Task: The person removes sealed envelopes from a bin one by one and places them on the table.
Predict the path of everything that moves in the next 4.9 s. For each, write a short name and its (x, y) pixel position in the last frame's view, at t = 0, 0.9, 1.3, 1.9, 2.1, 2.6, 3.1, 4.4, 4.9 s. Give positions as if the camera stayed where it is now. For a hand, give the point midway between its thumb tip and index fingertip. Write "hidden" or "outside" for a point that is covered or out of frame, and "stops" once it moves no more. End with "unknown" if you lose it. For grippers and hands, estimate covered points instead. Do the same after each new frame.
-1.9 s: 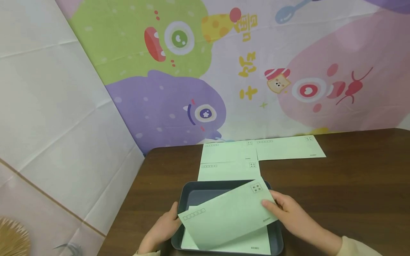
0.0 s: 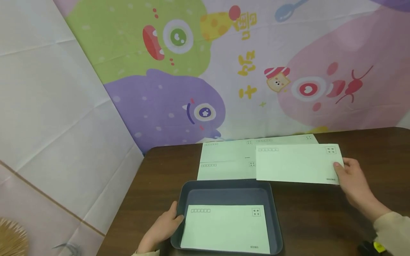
right hand: (330, 159) (326, 160) (322, 159) (322, 162) (323, 164) (308, 165) (265, 185) (254, 214) (255, 206)

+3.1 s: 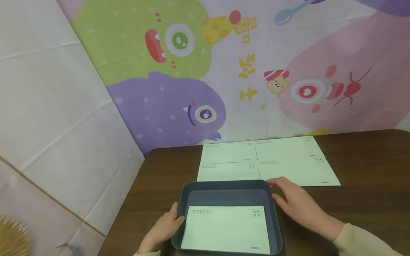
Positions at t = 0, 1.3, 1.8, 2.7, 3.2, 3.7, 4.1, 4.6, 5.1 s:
pale green envelope: (226, 229) (226, 228) (227, 227) (228, 219) (234, 216) (256, 216) (279, 204) (309, 195) (329, 196)
right hand: (265, 186) (254, 215) (255, 206) (260, 199) (267, 188) (285, 182) (310, 176) (344, 174) (367, 174)

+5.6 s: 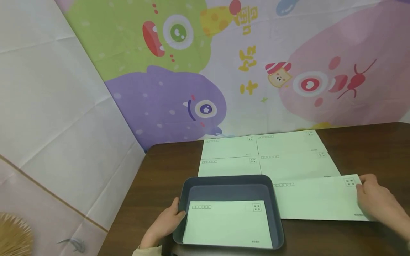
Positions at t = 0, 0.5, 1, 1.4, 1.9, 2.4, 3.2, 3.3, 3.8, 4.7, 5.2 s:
pale green envelope: (227, 223) (227, 223) (227, 223) (227, 223) (227, 223) (227, 223) (227, 223) (227, 223) (227, 224) (225, 223) (223, 231)
right hand: (352, 178) (345, 186) (343, 190) (342, 192) (336, 193) (295, 198) (251, 207) (251, 209) (252, 211) (248, 203) (250, 224)

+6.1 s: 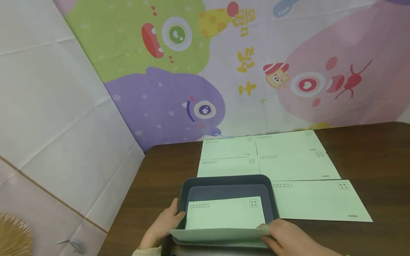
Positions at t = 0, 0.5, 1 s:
pale green envelope: (219, 238) (224, 226) (238, 204)
right hand: (251, 234) (256, 212) (271, 196)

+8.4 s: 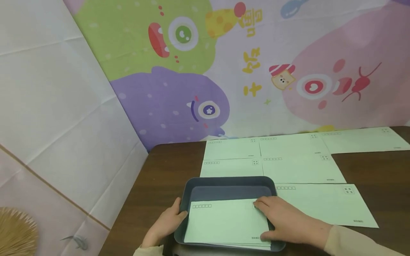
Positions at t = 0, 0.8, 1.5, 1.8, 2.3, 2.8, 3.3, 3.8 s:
pale green envelope: (227, 222) (227, 221) (226, 218) (225, 216) (226, 212) (227, 210) (232, 209) (254, 186)
right hand: (251, 215) (254, 213) (252, 205) (248, 201) (249, 196) (252, 196) (262, 199) (290, 181)

